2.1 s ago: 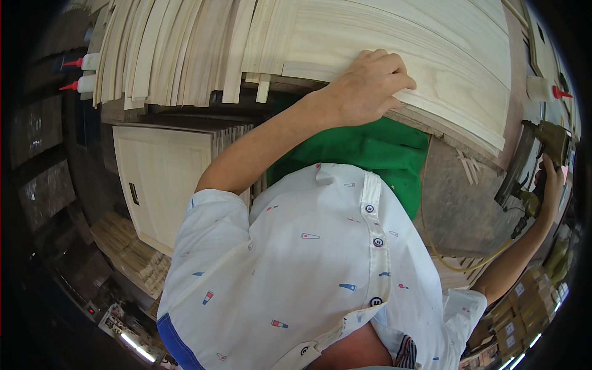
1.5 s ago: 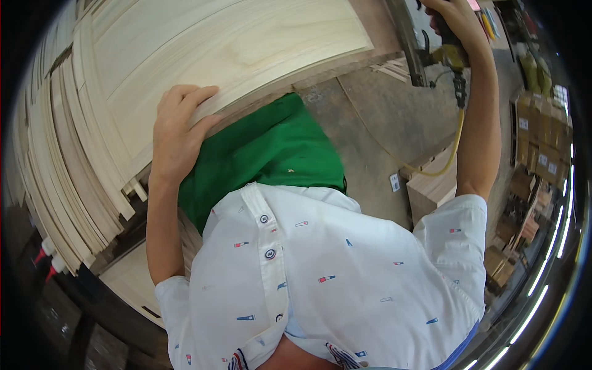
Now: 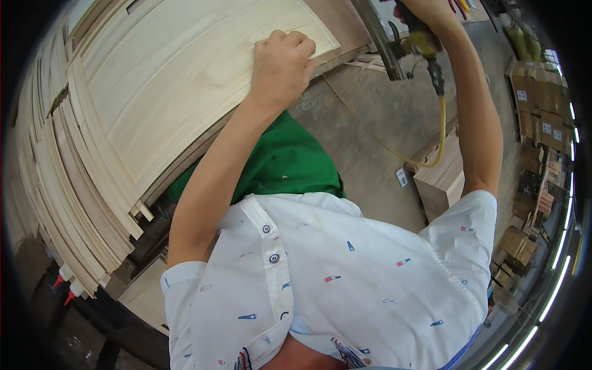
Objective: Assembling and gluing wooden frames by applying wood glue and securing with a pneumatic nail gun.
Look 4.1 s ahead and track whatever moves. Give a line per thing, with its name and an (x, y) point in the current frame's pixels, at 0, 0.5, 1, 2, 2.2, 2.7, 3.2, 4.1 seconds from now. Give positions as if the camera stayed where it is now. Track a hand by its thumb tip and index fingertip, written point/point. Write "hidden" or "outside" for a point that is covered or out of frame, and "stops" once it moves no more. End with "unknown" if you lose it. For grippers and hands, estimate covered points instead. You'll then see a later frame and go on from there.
olive-green pneumatic nail gun: (402, 20) (384, 46) (403, 42) (149, 151) (128, 188) (117, 212) (202, 109) outside
left hand: (309, 58)/(307, 53) (311, 59)/(310, 53) (301, 57)/(298, 52) (144, 181)/(133, 170) (145, 180)/(135, 169) (145, 175)/(137, 165) (143, 185)/(134, 173) (144, 208)/(133, 193)
right hand: outside (384, 47)/(395, 50) (403, 49)/(411, 50) (179, 138)/(193, 105) (152, 162)/(165, 133) (139, 185)/(144, 161) (221, 109)/(236, 84) outside

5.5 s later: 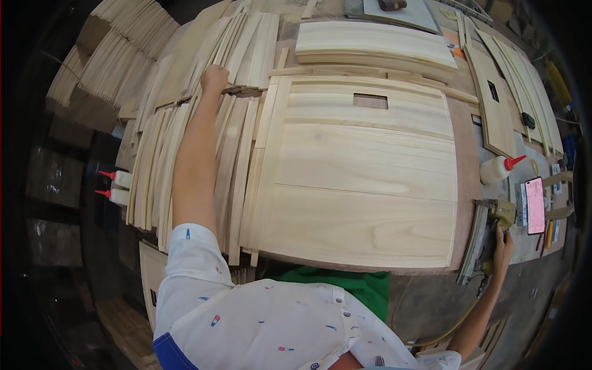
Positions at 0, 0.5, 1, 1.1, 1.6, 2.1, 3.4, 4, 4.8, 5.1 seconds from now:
olive-green pneumatic nail gun: (492, 231) (497, 229) (497, 229) (497, 229) (497, 229) (497, 229) (497, 229) (499, 223) (475, 112) (478, 115)
long pale wooden strip: (227, 44) (385, 86) (465, 163) (460, 164) (453, 168) (450, 190) (448, 177) (452, 183) (450, 180) (450, 176)
left hand: (225, 72)/(223, 72) (406, 176)/(398, 144) (442, 229)/(448, 207) (446, 215)/(452, 192) (447, 213)/(454, 194) (445, 202)/(451, 182) (457, 171)/(459, 149) stops
right hand: (500, 228)/(502, 227) (471, 198)/(481, 179) (458, 232)/(473, 219) (457, 231)/(471, 219) (453, 228)/(467, 215) (447, 223)/(460, 210) (444, 230)/(458, 218) (496, 233)/(497, 235) (467, 93)/(470, 98) (466, 91)/(469, 94)

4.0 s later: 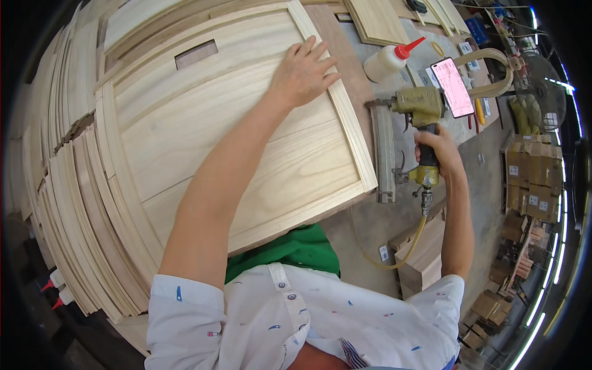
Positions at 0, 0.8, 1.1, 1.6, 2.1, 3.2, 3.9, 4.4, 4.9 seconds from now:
olive-green pneumatic nail gun: (415, 122) (336, 8) (341, 11) (429, 162) (424, 219) (420, 230) (414, 212) (417, 208) (416, 205)
long pale wooden strip: (340, 92) (336, 90) (335, 86) (339, 105) (338, 89) stops
left hand: (337, 74)/(333, 59) (336, 77)/(332, 62) (336, 77)/(334, 61) (341, 114)/(343, 92) (359, 179)/(361, 164) (357, 178)/(366, 158) (360, 181)/(367, 158) (265, 97)/(259, 84) (254, 98)/(249, 86)
right hand: (416, 132)/(417, 132) outside outside (423, 154)/(426, 155) (424, 192)/(420, 181) (415, 216)/(416, 206) (411, 212)/(418, 203) (415, 214)/(419, 217) (415, 214)/(417, 212)

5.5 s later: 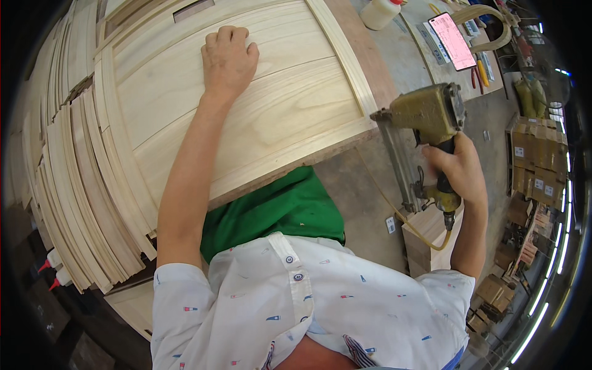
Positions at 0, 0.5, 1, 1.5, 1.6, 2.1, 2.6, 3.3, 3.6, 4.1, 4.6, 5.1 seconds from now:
olive-green pneumatic nail gun: (426, 129) outside outside outside outside (371, 12) (389, 45) (413, 83) (420, 93) (417, 66) (407, 68) (413, 63)
left hand: (250, 45)/(245, 34) (253, 53)/(248, 40) (251, 54)/(248, 40) (251, 52)/(248, 40) (251, 52)/(248, 40) (252, 50)/(247, 38) (251, 49)/(247, 37) (249, 46)/(244, 34) (249, 46)/(246, 34) (226, 167)/(224, 142) (197, 204)/(189, 187) (188, 209)/(179, 191)
right hand: (427, 148)/(430, 150) outside outside outside outside (367, 9)/(374, 13) (388, 51)/(397, 52) (411, 97)/(418, 98) (418, 105)/(421, 102) (424, 65)/(420, 69) (415, 72)/(423, 67) (355, 78)/(366, 66)

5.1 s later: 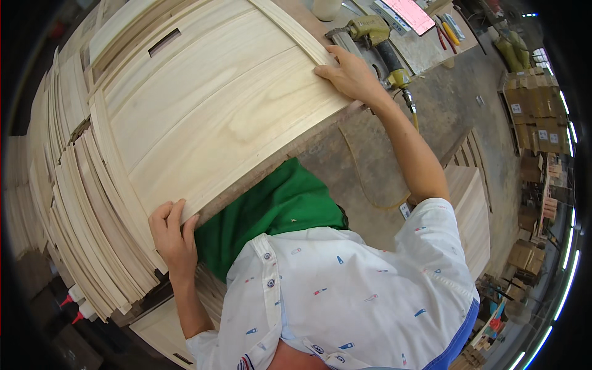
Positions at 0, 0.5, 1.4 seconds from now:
framed wooden panel with handle slot: (211, 92) (212, 93) (192, 98)
long pale wooden strip: (298, 35) (294, 29) outside
left hand: (191, 219)/(179, 202) (127, 212)/(120, 202) (141, 217)/(133, 211)
right hand: (318, 65)/(328, 53) (319, 64)/(329, 50) (335, 60)/(336, 49)

